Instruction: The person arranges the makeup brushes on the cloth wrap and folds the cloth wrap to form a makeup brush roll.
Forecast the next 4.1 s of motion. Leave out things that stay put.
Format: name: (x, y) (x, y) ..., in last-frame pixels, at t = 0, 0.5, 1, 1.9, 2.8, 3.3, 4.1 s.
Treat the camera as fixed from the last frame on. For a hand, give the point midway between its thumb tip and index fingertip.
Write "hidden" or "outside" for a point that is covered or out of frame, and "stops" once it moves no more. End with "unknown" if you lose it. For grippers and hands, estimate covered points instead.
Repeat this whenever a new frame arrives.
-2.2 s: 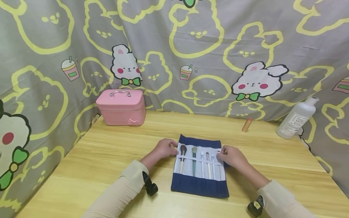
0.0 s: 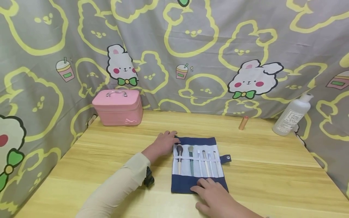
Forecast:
navy cloth brush wrap: (197, 165) (206, 164) (204, 160) (204, 155) (204, 155) (204, 151) (204, 148)
left hand: (176, 145) (174, 162) (182, 174) (181, 163) (185, 168) (186, 156) (185, 141)
right hand: (192, 200) (217, 184) (223, 175) (228, 170) (228, 172) (229, 161) (226, 150)

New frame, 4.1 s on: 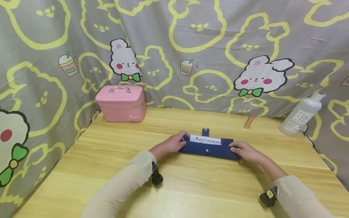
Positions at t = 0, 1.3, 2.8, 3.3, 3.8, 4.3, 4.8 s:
left hand: (189, 140) (193, 142) (203, 147) (204, 146) (204, 146) (207, 148) (205, 149)
right hand: (231, 149) (230, 142) (208, 133) (210, 145) (208, 148) stops

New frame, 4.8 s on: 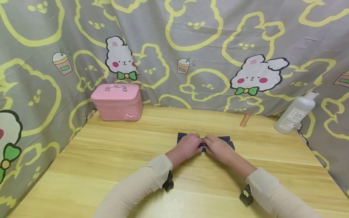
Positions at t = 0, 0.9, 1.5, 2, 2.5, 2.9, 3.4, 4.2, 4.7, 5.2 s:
navy cloth brush wrap: (206, 144) (206, 143) (206, 145) (206, 147) (206, 148) (206, 149) stops
left hand: (202, 147) (203, 144) (193, 139) (192, 145) (190, 143) (191, 142) (191, 143) (185, 147) (187, 150) (186, 150)
right hand: (204, 145) (205, 144) (219, 139) (218, 144) (220, 145) (221, 146) (221, 147) (223, 152) stops

